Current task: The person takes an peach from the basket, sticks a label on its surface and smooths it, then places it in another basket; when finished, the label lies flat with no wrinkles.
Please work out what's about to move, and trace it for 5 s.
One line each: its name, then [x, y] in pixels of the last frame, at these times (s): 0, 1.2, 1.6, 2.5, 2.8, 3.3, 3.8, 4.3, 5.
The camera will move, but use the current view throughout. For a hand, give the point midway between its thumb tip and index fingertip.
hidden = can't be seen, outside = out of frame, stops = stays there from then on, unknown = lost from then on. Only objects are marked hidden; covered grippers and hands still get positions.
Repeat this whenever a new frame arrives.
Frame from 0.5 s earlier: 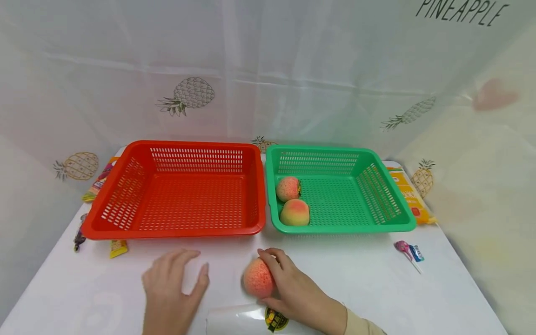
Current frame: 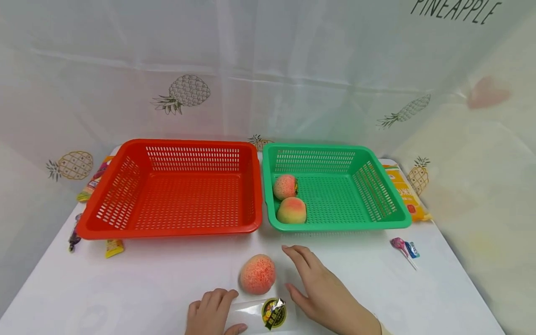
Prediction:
round black and yellow label: [274, 313] [274, 282] [274, 278] [299, 260] [294, 263] [294, 261] [290, 257] [268, 255] [259, 267]
glossy white label backing sheet: [255, 316] [258, 306] [260, 304] [250, 329] stops
left hand: [243, 319] [263, 308] [258, 310] [245, 309] [249, 285] [262, 282] [265, 264] [261, 255] [262, 258]
right hand: [286, 271] [273, 298] [284, 294] [308, 263] [302, 264] [304, 263] [300, 257] [280, 260] [269, 281]

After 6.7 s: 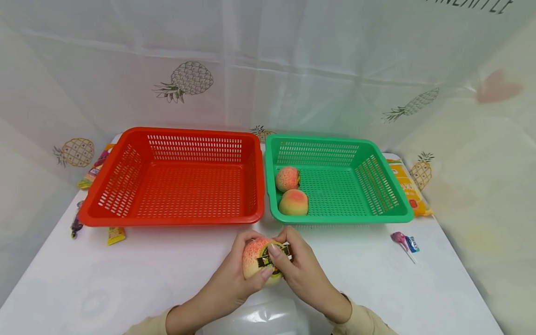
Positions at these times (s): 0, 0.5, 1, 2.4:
pink and yellow peach: [262, 261] [262, 260] [263, 267] [304, 185]
round black and yellow label: [273, 258] [270, 257] [272, 266] [315, 182]
left hand: [270, 257] [267, 257] [269, 263] [312, 187]
right hand: [272, 251] [274, 249] [278, 251] [401, 191]

